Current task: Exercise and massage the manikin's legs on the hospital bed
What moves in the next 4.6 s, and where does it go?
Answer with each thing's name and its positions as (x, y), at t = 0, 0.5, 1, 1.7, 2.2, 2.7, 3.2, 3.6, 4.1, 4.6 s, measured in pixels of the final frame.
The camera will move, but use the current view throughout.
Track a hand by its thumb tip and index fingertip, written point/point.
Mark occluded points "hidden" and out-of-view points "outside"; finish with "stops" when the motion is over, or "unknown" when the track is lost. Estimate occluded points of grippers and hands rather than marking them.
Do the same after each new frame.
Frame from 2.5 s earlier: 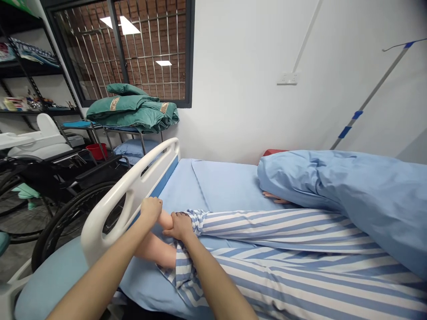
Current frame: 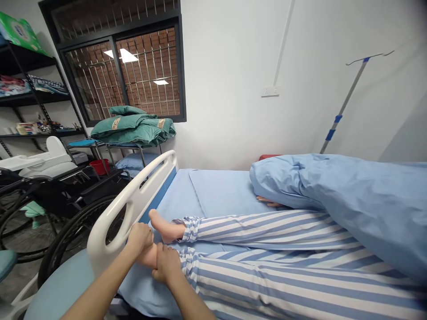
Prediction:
manikin's bare right foot: (165, 228) (165, 228) (165, 228) (165, 228) (165, 228) (165, 228) (161, 224) stops
left hand: (152, 232)/(148, 236) (142, 232)/(142, 234) (142, 237)/(139, 239) (151, 230)/(147, 233) (142, 235)/(140, 234) (132, 239)/(139, 233) unknown
right hand: (156, 272)/(159, 251) (156, 273)/(159, 251) (156, 273)/(159, 251) (155, 272)/(159, 251) (156, 273)/(159, 252) (153, 262)/(158, 251) (164, 240)/(168, 228) stops

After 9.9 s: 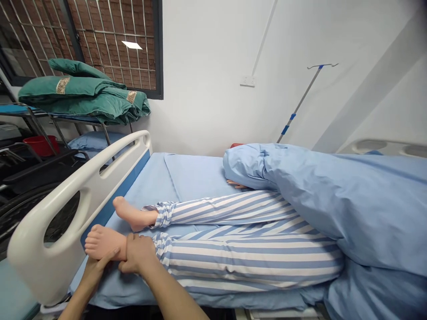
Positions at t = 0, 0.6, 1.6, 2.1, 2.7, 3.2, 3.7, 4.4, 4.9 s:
left hand: (117, 248)/(113, 250) (145, 270)/(145, 266) (147, 237)/(146, 230) (160, 216)/(159, 211) (165, 208)/(162, 213) (165, 199)/(164, 206) (163, 205)/(162, 206) (165, 191)/(165, 198) (166, 196)/(166, 204)
right hand: (121, 265)/(130, 242) (128, 250)/(127, 239) (194, 240)/(193, 237) (194, 240)/(194, 236) (194, 239)/(194, 238) (192, 239)/(190, 238) (160, 197)/(162, 204) (168, 190)/(170, 199) (167, 192)/(170, 200)

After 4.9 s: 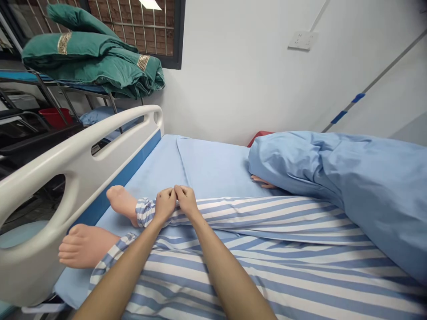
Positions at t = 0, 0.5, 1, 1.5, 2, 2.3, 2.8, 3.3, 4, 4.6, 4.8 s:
left hand: (174, 190)/(173, 200) (175, 192)/(177, 199) (179, 176)/(182, 190) (185, 184)/(190, 195) (189, 185)/(192, 195) (193, 184)/(194, 197) (205, 183)/(207, 194) (206, 184)/(208, 196) (224, 183)/(225, 193) (229, 187)/(228, 197) (237, 181)/(236, 191)
right hand: (176, 186)/(179, 197) (176, 189)/(181, 199) (192, 179)/(192, 194) (194, 178)/(193, 192) (197, 182)/(199, 196) (206, 183)/(205, 196) (212, 180)/(212, 191) (215, 182)/(217, 195) (230, 181)/(230, 191) (238, 185)/(239, 197) (246, 181)/(244, 192)

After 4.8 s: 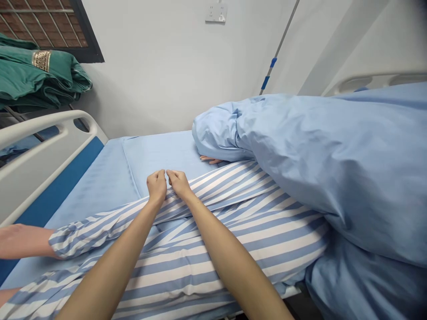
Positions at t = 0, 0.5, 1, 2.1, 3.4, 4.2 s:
left hand: (162, 173)/(164, 182) (168, 175)/(170, 186) (179, 166)/(181, 175) (199, 164)/(201, 174) (222, 158)/(224, 165) (94, 207)/(92, 222)
right hand: (168, 170)/(171, 181) (169, 172)/(174, 181) (184, 164)/(188, 174) (204, 157)/(207, 167) (232, 148)/(227, 156) (231, 154)/(227, 162)

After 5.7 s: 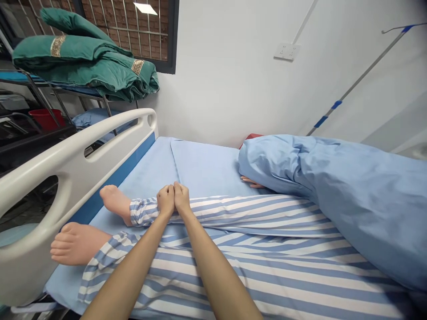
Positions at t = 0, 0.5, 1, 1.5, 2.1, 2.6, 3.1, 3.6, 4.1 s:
left hand: (171, 186)/(173, 195) (176, 188)/(176, 198) (186, 182)/(187, 191) (189, 186)/(189, 196) (196, 180)/(198, 188) (202, 184)/(203, 194) (209, 181)/(209, 190) (217, 182)/(218, 192) (221, 183)/(221, 194)
right hand: (176, 182)/(174, 192) (179, 185)/(177, 196) (193, 180)/(190, 191) (193, 180)/(190, 191) (206, 180)/(201, 191) (207, 180)/(203, 191) (222, 180)/(217, 192) (224, 179)/(220, 189) (233, 181)/(229, 193)

